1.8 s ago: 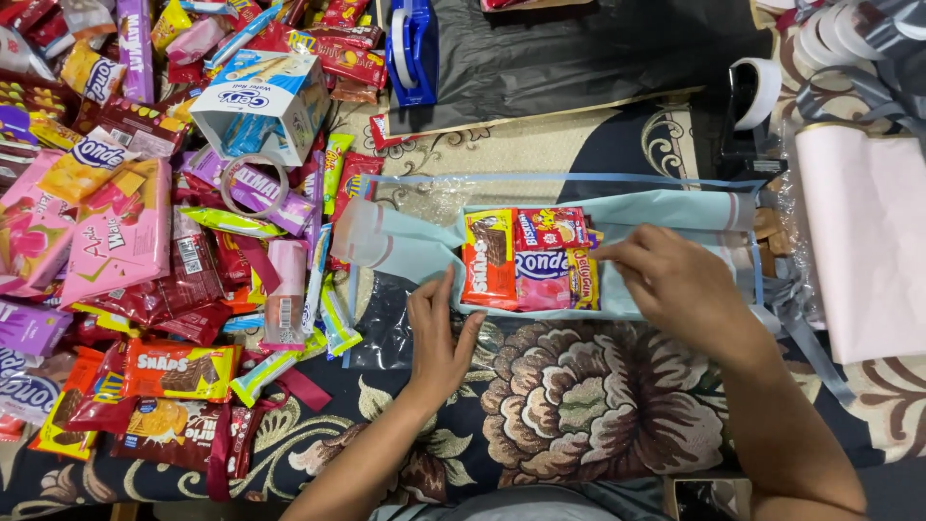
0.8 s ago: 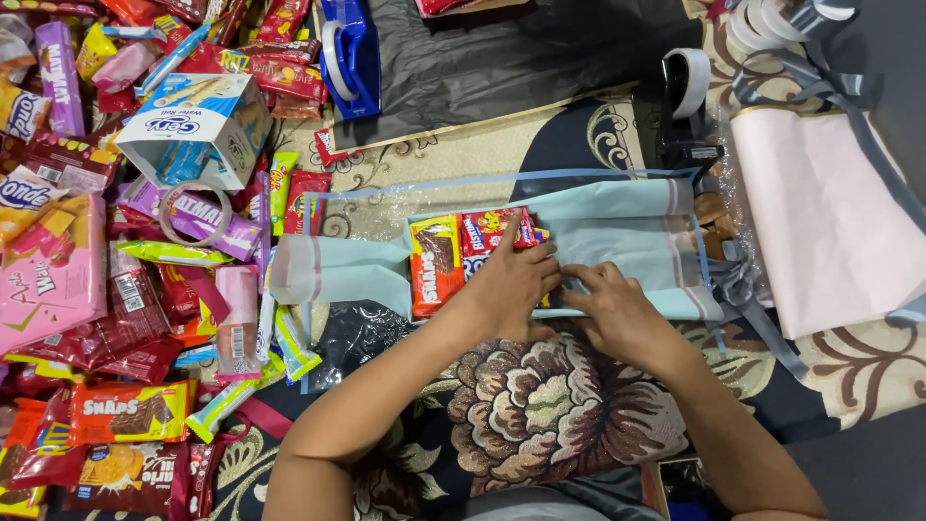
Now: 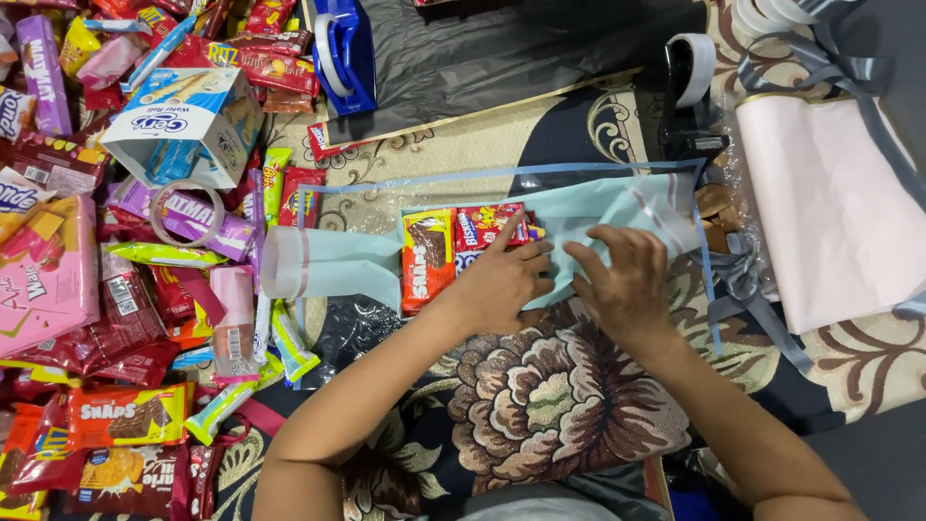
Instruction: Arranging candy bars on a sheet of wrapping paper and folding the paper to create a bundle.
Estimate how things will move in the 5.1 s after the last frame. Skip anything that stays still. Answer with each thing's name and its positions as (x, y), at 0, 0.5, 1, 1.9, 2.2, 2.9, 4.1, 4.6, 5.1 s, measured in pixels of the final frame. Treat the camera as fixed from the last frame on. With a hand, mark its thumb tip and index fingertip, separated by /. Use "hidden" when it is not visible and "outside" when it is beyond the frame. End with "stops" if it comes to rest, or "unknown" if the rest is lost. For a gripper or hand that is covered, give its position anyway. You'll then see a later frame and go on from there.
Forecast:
left hand: (544, 315)/(549, 292) (541, 322)/(558, 304) (525, 282)/(553, 282) (533, 275)/(559, 267) (514, 274)/(563, 264) (514, 245)/(538, 263) (520, 248)/(531, 261) stops
right hand: (580, 265)/(570, 247) (548, 340)/(552, 299) (522, 331)/(544, 281) (515, 322)/(541, 276) (511, 322)/(544, 271) (517, 332)/(540, 274) (535, 318)/(537, 272) (713, 186)/(711, 194) (720, 102)/(714, 126)

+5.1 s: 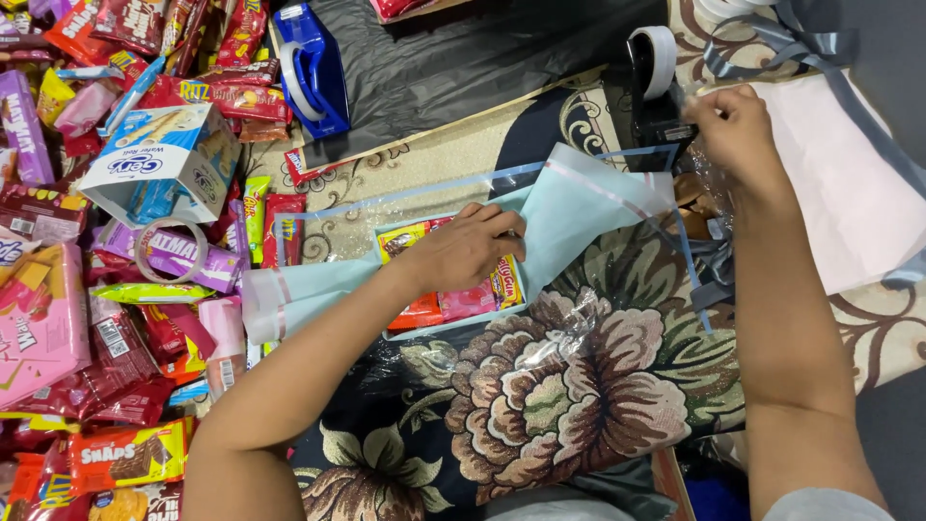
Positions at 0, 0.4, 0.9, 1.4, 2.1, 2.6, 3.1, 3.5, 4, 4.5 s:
light blue wrapping paper: (544, 237) (546, 237) (544, 238) (544, 237) (542, 241) (540, 244) (539, 238) (537, 240) (537, 253) (540, 261)
left hand: (501, 255)/(519, 262) (501, 257)/(520, 262) (502, 256)/(519, 258) (502, 259)/(506, 259) (501, 256)/(517, 260) (507, 251)/(524, 233) (507, 227)/(489, 181) (488, 230)/(482, 205) (500, 232)/(486, 205) (513, 246)/(482, 204)
right hand: (689, 93)/(686, 117) (699, 156)/(700, 159) (576, 250)/(563, 221) (515, 277)/(526, 266) (554, 283)/(545, 275) (576, 256)/(551, 246) (543, 241)/(565, 244) (518, 240)/(528, 250) (526, 225)/(526, 220) (522, 234)/(533, 234)

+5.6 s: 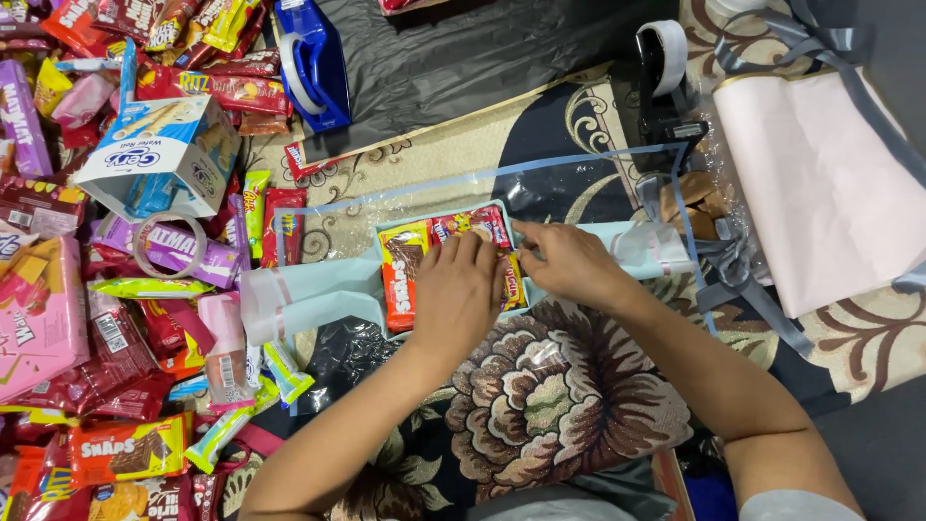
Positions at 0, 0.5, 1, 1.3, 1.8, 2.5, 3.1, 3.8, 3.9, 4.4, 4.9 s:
left hand: (506, 267)/(491, 254) (528, 289)/(500, 254) (528, 311)/(506, 256) (525, 314)/(507, 257) (526, 313)/(512, 259) (523, 313)/(519, 256) (529, 315)/(518, 254) (526, 315)/(518, 254) (529, 314)/(518, 254) (528, 313)/(519, 260) (528, 313)/(515, 262)
right hand: (521, 260)/(513, 232) (528, 266)/(520, 232) (533, 260)/(527, 263) (532, 263)/(528, 266) (531, 263)/(525, 261) (535, 259)/(526, 234) (701, 85)/(705, 105) (695, 142)/(691, 157) (691, 155)/(690, 169) (537, 211)/(518, 188) (506, 233)/(497, 216)

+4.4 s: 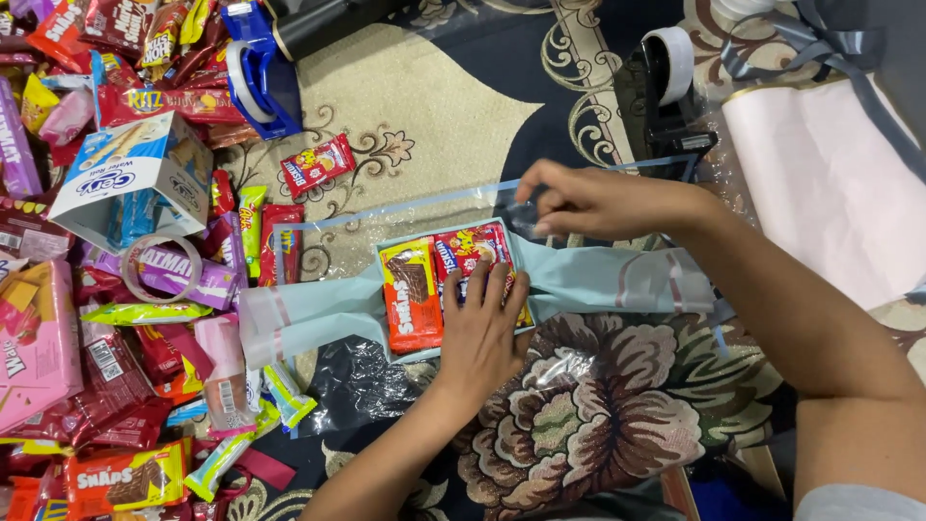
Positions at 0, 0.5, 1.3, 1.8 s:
right hand: (541, 231)/(522, 206) (509, 251)/(500, 233) (522, 246)/(522, 229) (586, 282)/(576, 248)

